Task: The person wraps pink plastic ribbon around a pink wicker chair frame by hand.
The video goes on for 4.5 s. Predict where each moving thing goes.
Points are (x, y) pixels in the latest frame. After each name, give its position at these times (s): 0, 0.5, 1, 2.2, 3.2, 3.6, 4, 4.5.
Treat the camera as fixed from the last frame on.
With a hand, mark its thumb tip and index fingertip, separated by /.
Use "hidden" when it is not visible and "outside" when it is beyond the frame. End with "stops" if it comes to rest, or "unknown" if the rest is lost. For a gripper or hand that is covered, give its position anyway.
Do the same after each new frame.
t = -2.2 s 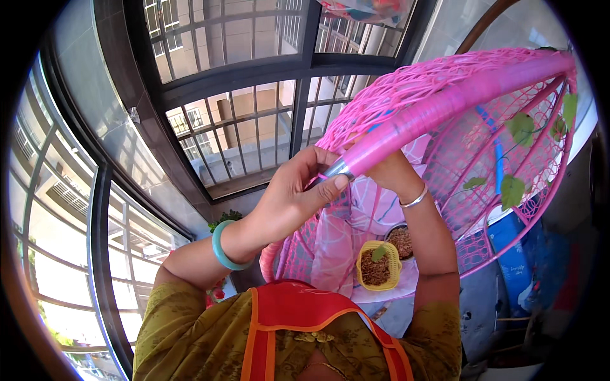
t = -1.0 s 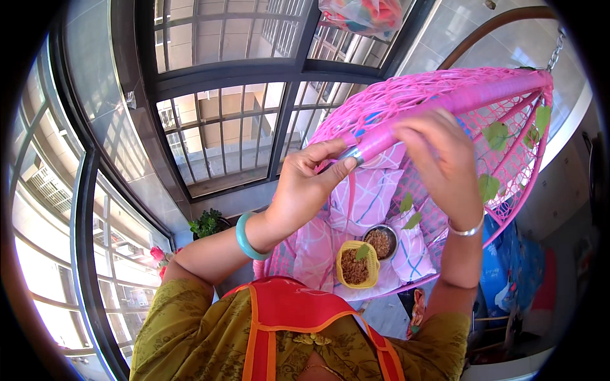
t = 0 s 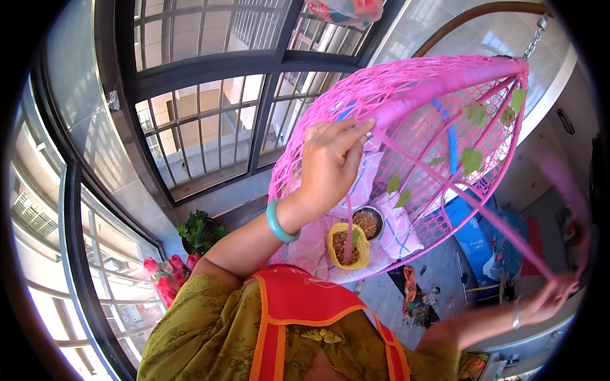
pink wicker hanging chair: (405, 157) (404, 142) (403, 142) (435, 154) (417, 170) (420, 170) (419, 166) (428, 168)
pink plastic ribbon: (462, 195) (364, 227) (375, 155) (366, 156) (342, 148) (343, 147) (344, 161) (371, 207)
left hand: (360, 140)/(369, 124) (363, 149)/(373, 131) (363, 146)/(373, 127) (357, 154)/(346, 135) (337, 150)/(331, 140) (338, 143)/(332, 142) (337, 131)/(345, 150) (365, 148)/(375, 155)
right hand: (550, 306)/(552, 301) (404, 335)/(402, 333) (397, 174)/(392, 162) (374, 166)/(371, 166) (349, 154)/(341, 153) (350, 153)/(344, 147) (348, 146)/(341, 142) (359, 140)/(350, 146)

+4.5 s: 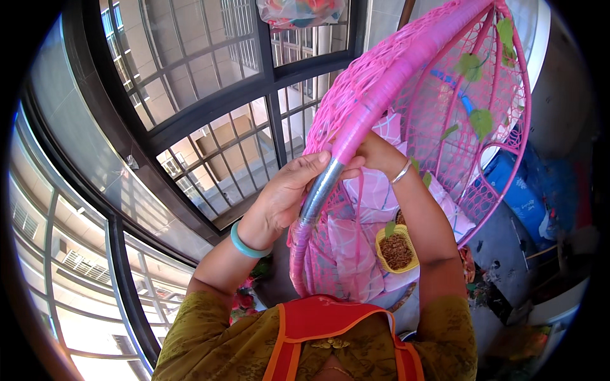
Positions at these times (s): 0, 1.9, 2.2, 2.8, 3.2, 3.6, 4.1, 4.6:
pink wicker hanging chair: (410, 148) (388, 162) (383, 159) (382, 149) (391, 149) (400, 143) (408, 146) (412, 143)
pink plastic ribbon: (359, 205) (431, 161) (373, 183) (467, 310) (354, 179) (357, 243) (347, 180) (342, 179)
left hand: (326, 149)/(351, 150) (352, 175)/(355, 155) (354, 176)/(355, 153) (350, 174)/(352, 153) (343, 175)/(345, 151) (343, 179)/(341, 152) (339, 187)/(333, 150) (335, 187)/(330, 152)
right hand: (333, 140)/(328, 148) (432, 341)/(432, 341) (461, 253)/(453, 256) (541, 284)/(532, 292) (389, 203)/(387, 188) (361, 185)/(355, 192) (352, 190)/(354, 191) (351, 186)/(353, 186)

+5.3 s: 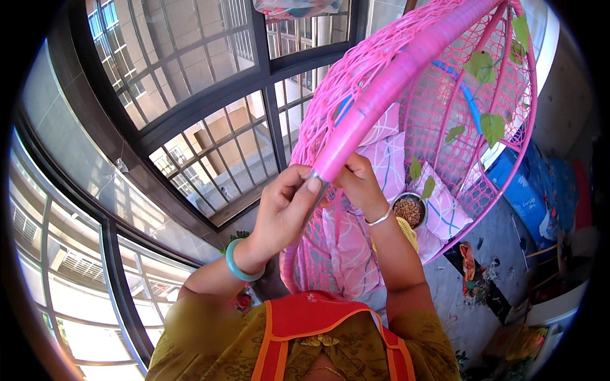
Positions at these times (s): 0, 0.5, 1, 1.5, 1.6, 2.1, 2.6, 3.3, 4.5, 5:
pink wicker hanging chair: (410, 143) (393, 140) (386, 150) (380, 184) (383, 189) (370, 172) (380, 162) (388, 164) (404, 161) (364, 148)
pink plastic ribbon: (337, 210) (337, 218) (322, 233) (308, 165) (295, 159) (481, 214) (363, 238) (357, 271) (351, 200) (332, 252)
left hand: (312, 179)/(324, 179) (320, 168)/(349, 176) (329, 176)/(343, 172) (337, 192)/(342, 177) (341, 195)/(342, 176) (340, 190)/(333, 158) (341, 196)/(334, 164) (339, 198)/(332, 167) (332, 211)/(316, 172) (293, 197)/(316, 167)
right hand: (327, 164)/(322, 164) (332, 166)/(333, 161) (372, 162)/(366, 152) (308, 165)/(320, 155) (295, 175)/(304, 166) unknown

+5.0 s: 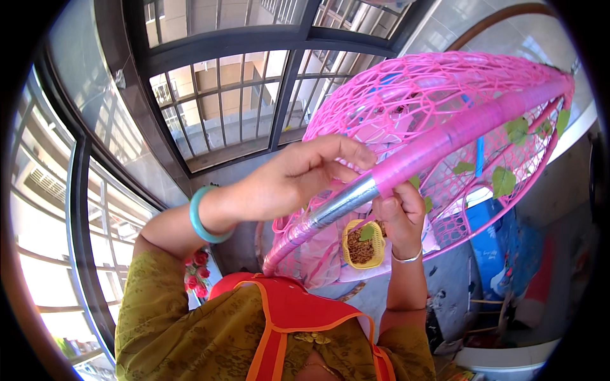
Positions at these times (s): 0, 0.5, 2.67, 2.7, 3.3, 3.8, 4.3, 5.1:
pink wicker hanging chair: (424, 157) (389, 144) (399, 153) (400, 154) (415, 159) (416, 158) (440, 168) (442, 189)
pink plastic ribbon: (338, 243) (308, 254) (390, 196) (391, 196) (387, 195) (386, 194) (373, 193) (344, 174)
left hand: (328, 177)/(370, 155) (337, 201)/(355, 188) (370, 213)/(361, 189) (370, 212)/(361, 189) (372, 215)/(358, 188) (368, 211)/(360, 194) (365, 206)/(354, 184) (352, 197)/(342, 168)
right hand: (383, 203)/(377, 183) (400, 212)/(387, 191) (395, 208)/(384, 184) (395, 208)/(384, 184) (391, 206)/(378, 183) (390, 205)/(378, 182) (378, 202)/(368, 199) (352, 177)/(353, 171)

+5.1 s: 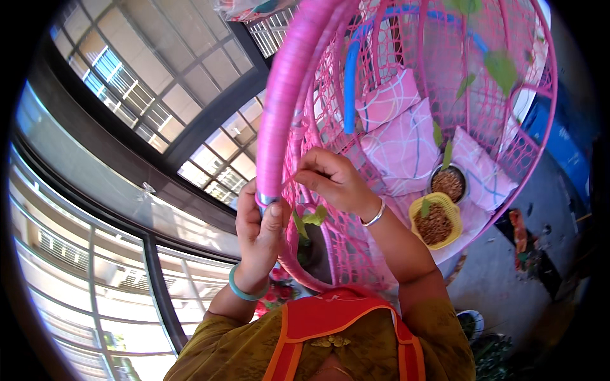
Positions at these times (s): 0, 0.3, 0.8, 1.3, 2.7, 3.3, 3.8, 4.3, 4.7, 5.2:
pink wicker hanging chair: (405, 133) (397, 136) (400, 135) (363, 127) (334, 160) (360, 154) (361, 151) (337, 147) (341, 145) (344, 149)
pink plastic ribbon: (288, 181) (273, 179) (287, 173) (321, 204) (219, 237) (406, 185) (321, 245) (307, 280) (286, 274) (298, 286)
left hand: (275, 202)/(271, 180) (269, 204)/(268, 184) (272, 204)/(282, 192) (281, 203)/(294, 195) (284, 181)/(286, 159) (292, 184)/(295, 159) (296, 192)/(298, 166) stops
right hand: (298, 179)/(297, 174) (281, 179)/(278, 169) (273, 176)/(273, 168) (280, 167)/(286, 162) (234, 295)/(221, 275) (465, 341)/(468, 340) (395, 241)/(389, 229) (273, 197)/(281, 216) (247, 179)/(253, 197) (279, 205)/(281, 219)

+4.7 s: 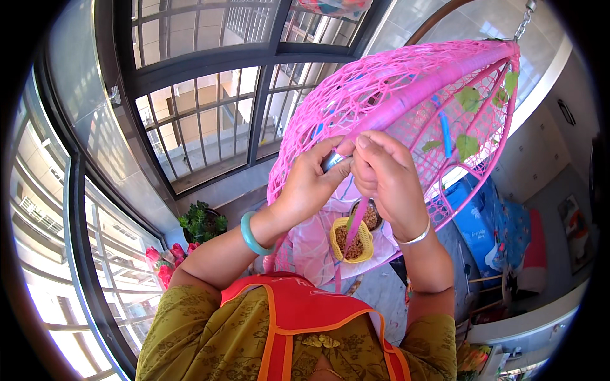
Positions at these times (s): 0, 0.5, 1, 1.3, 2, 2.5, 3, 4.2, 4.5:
pink wicker hanging chair: (400, 148) (401, 150) (406, 151) (412, 151) (409, 146) (411, 158) (417, 174) (373, 159) (366, 155)
pink plastic ribbon: (356, 221) (357, 234) (365, 229) (352, 168) (338, 199) (359, 214) (348, 199) (330, 139) (329, 136)
left hand: (353, 164)/(352, 145) (351, 165)/(349, 148) (350, 169)/(347, 155) (348, 170)/(341, 156) (347, 170)/(331, 167) (345, 168)/(327, 168) (340, 162)/(331, 165) (355, 167)/(354, 157) (357, 167)/(355, 157)
right hand: (363, 138)/(345, 152) (373, 165)/(354, 177) (371, 178)/(360, 187) (361, 175)/(352, 184) (337, 158)/(326, 159) (336, 163)/(328, 162) (324, 149)/(315, 147) (347, 135)/(345, 127) (337, 138)/(332, 129)

